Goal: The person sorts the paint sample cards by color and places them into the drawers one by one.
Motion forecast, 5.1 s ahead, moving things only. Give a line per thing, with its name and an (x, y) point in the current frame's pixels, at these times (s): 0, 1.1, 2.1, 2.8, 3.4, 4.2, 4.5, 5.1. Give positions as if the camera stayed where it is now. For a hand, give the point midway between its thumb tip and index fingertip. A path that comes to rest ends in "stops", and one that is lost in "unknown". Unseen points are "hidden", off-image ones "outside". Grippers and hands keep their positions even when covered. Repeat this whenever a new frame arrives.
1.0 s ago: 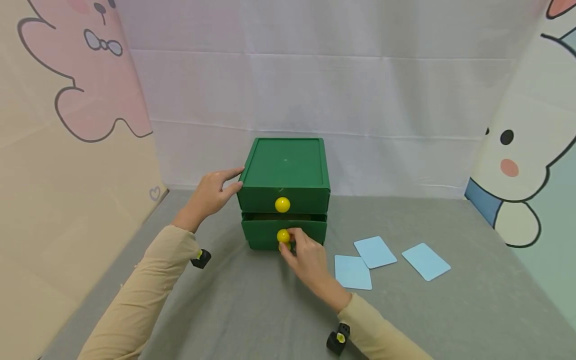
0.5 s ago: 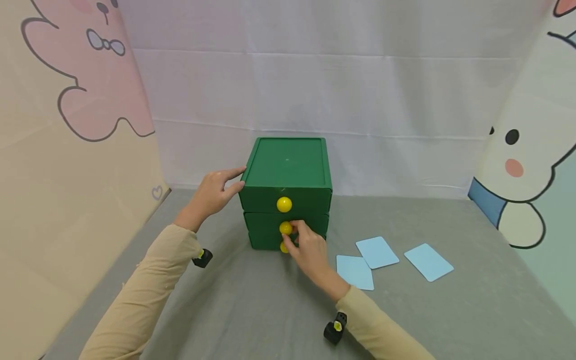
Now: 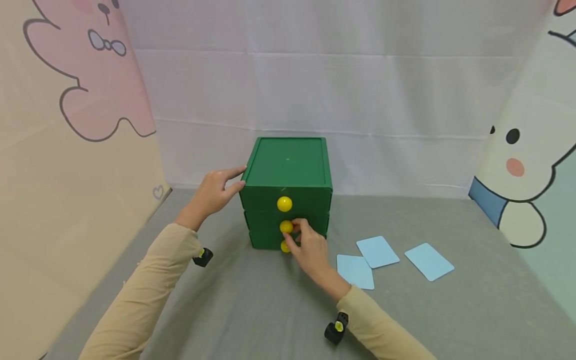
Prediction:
green drawer with yellow knob: (285, 242) (287, 243) (287, 251) (286, 266) (285, 275) stops
right hand: (286, 230) (287, 247) (286, 258) (286, 280) (285, 295) (287, 298) (301, 293) (350, 260)

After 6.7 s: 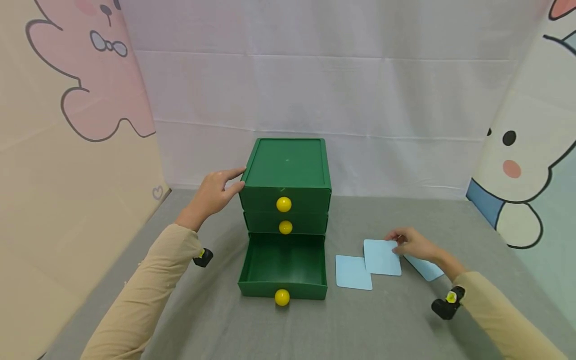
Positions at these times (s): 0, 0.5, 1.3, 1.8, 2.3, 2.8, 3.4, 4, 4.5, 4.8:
light blue paint sample card: (383, 257) (383, 245) (338, 244) (300, 256) (277, 265) (267, 269) stops
right hand: (387, 246) (392, 232) (347, 230) (313, 244) (288, 255) (279, 262) (277, 264) (291, 252) (333, 247) (356, 259)

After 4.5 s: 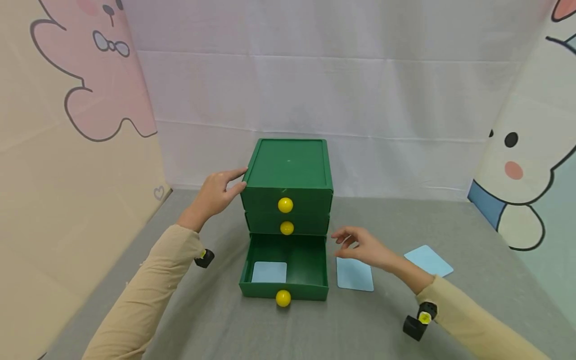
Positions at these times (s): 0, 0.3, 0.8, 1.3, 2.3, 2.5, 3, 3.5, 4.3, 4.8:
light blue paint sample card: (355, 274) (355, 274) (355, 274) (356, 274) (352, 254) (342, 251) (311, 254) (300, 262) (280, 270) (282, 272)
right hand: (334, 248) (357, 260) (359, 272) (361, 267) (359, 240) (350, 238) (321, 241) (310, 251) (289, 262) (289, 257)

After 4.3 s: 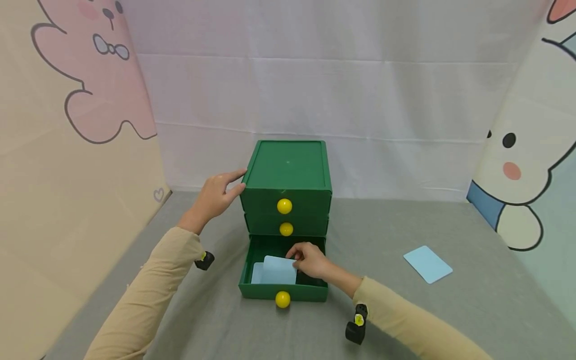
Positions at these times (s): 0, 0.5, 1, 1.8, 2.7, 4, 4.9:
light blue paint sample card: (428, 264) (428, 264) (428, 264) (428, 264) (428, 263) (420, 250) (368, 246)
right hand: (289, 263) (289, 258) (310, 247) (408, 236) (437, 268) (437, 245) (380, 234)

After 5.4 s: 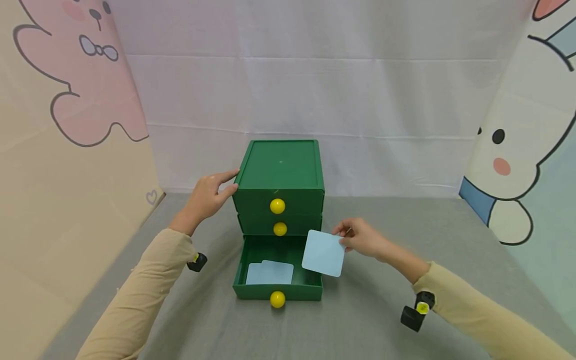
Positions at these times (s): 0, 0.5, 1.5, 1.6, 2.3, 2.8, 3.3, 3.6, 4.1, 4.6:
light blue paint sample card: (324, 253) (293, 263) (287, 268) stops
right hand: (334, 240) (304, 251) (299, 259) (300, 257) (332, 238) (333, 265) (294, 301) (284, 306) (279, 300) (276, 298)

